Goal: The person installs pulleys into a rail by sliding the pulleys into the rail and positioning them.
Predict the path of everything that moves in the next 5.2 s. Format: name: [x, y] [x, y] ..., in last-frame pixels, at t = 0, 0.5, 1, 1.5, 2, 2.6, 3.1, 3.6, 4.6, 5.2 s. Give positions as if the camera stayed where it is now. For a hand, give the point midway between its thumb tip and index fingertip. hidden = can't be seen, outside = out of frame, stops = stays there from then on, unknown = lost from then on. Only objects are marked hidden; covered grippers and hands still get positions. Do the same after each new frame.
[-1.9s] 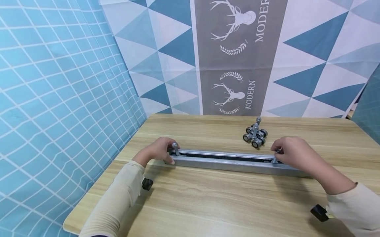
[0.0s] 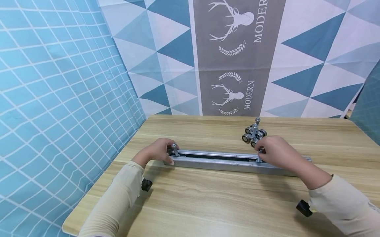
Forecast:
four-wheeled metal pulley with bolt: [259, 159] [253, 158] [249, 158] [246, 158] [242, 158] [238, 158] [233, 157] [228, 157] [219, 157] [214, 157]
right hand: [255, 154] [249, 153] [245, 153] [241, 153] [237, 153] [234, 153] [229, 152] [224, 152] [215, 152] [212, 152]

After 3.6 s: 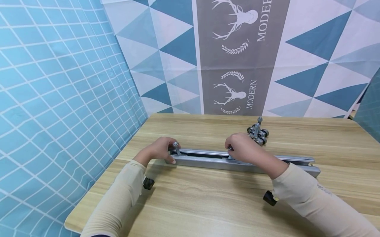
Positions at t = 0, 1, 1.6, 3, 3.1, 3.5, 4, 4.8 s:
four-wheeled metal pulley with bolt: [230, 157] [221, 156] [216, 156] [213, 155] stops
right hand: [226, 151] [217, 151] [214, 151] [207, 150] [206, 149] [207, 149] [216, 146] [243, 127]

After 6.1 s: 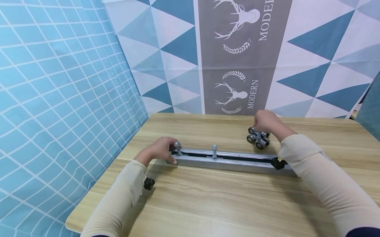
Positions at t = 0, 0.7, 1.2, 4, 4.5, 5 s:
four-wheeled metal pulley with bolt: [258, 139] [268, 143] [288, 145] [332, 169] [325, 167] [317, 165]
right hand: [260, 127] [269, 134] [287, 136] [333, 161] unknown

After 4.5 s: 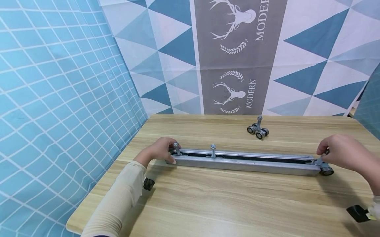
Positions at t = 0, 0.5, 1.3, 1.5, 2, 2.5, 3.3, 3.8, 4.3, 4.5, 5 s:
four-wheeled metal pulley with bolt: [322, 164] [314, 162] [308, 161] [306, 160] [302, 160] [297, 160] [291, 159] [285, 159] [280, 159] [278, 159] [273, 158]

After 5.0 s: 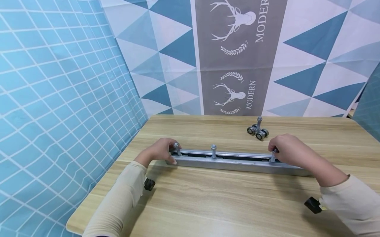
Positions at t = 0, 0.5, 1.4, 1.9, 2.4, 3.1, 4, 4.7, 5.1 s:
four-wheeled metal pulley with bolt: [273, 159] [268, 158] [261, 158] [255, 158] stops
right hand: [270, 155] [265, 155] [258, 155] [251, 154] [249, 154] [250, 154] [251, 148] [260, 131] [262, 124]

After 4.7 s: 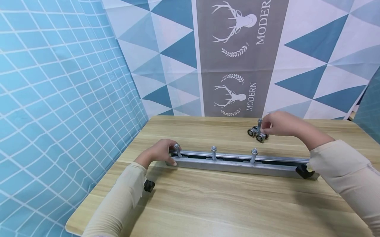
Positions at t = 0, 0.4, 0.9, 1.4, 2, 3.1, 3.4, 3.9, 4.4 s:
four-wheeled metal pulley with bolt: [258, 132] [258, 132] [258, 132] [259, 132] [258, 132] [264, 135] [270, 135] [279, 137] [292, 143]
right hand: [260, 133] [262, 126] [261, 122] [257, 121] [257, 123] [266, 126] [269, 126] [278, 126] [292, 132]

